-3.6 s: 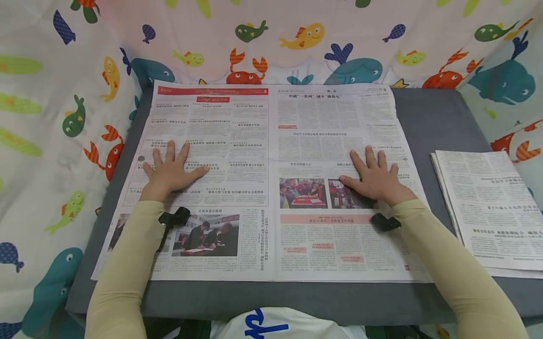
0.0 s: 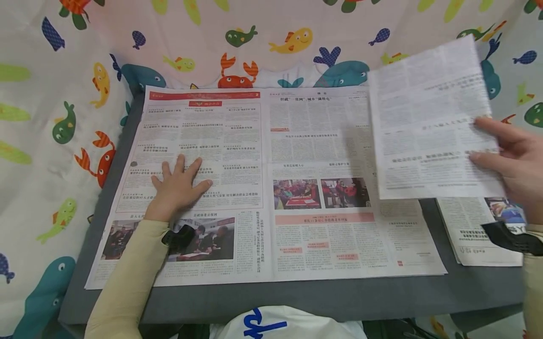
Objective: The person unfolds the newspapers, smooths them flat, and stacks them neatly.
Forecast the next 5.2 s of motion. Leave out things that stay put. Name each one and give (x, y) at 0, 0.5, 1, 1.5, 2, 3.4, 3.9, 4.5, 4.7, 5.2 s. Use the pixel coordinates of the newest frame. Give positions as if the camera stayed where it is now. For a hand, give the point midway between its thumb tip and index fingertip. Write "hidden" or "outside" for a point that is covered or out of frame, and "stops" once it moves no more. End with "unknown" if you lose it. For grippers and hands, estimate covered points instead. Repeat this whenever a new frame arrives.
newspaper with orange full-page graphic: hidden (268, 136) (268, 162) (264, 163) (264, 165) (264, 166) (280, 151) (300, 153) (301, 159) (299, 161)
left hand: (208, 169) (212, 169) (222, 171) (229, 172) (229, 173) (230, 170) (229, 168) unknown

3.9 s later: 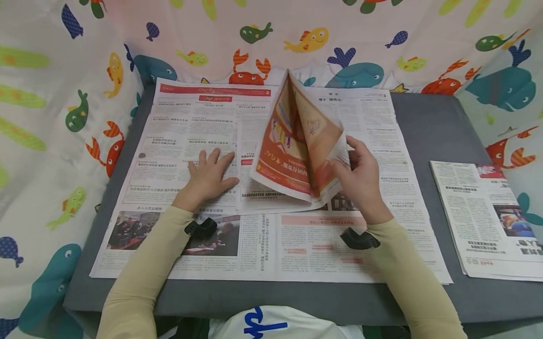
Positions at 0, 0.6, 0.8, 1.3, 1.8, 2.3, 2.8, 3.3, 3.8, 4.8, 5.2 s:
newspaper with orange full-page graphic: (293, 151) (312, 154) (312, 159) (309, 161) (307, 161) (300, 166) (285, 163) (279, 158) stops
right hand: (337, 149) (378, 166) (387, 168) (407, 171) (347, 176) (320, 178) (306, 155) (298, 148) (334, 169) (339, 174) unknown

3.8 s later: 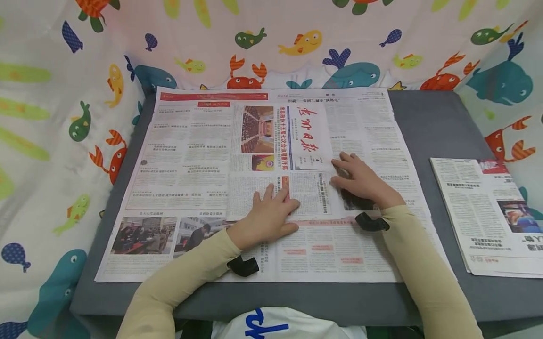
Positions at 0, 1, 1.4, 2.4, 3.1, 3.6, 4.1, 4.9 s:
newspaper with orange full-page graphic: (279, 156) (279, 157) (278, 157) (280, 154) (234, 154) (239, 157) (245, 160) (242, 160)
left hand: (301, 214) (338, 199) (334, 194) (265, 135) (152, 165) (144, 174) (163, 183) (255, 157)

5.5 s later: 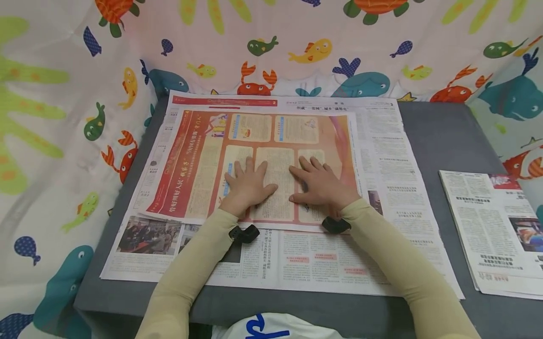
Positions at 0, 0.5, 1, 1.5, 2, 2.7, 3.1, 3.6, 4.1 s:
newspaper with orange full-page graphic: (249, 164) (266, 173) (287, 182) stops
right hand: (292, 182) (292, 199) (284, 224) (281, 219) (281, 215) unknown

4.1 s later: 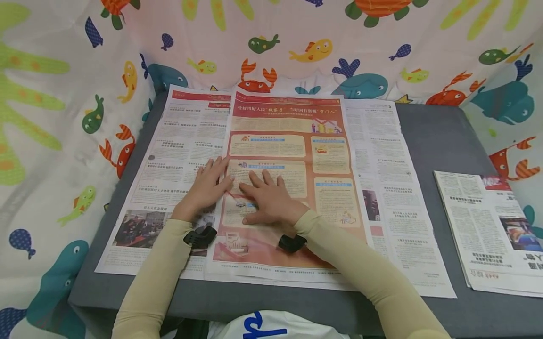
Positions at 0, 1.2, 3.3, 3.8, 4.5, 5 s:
newspaper with orange full-page graphic: (288, 179) (291, 179) (308, 184) (289, 183) (283, 181) (283, 181)
left hand: (234, 165) (236, 174) (194, 173) (176, 170) (173, 169) (173, 168)
right hand: (243, 201) (255, 186) unknown

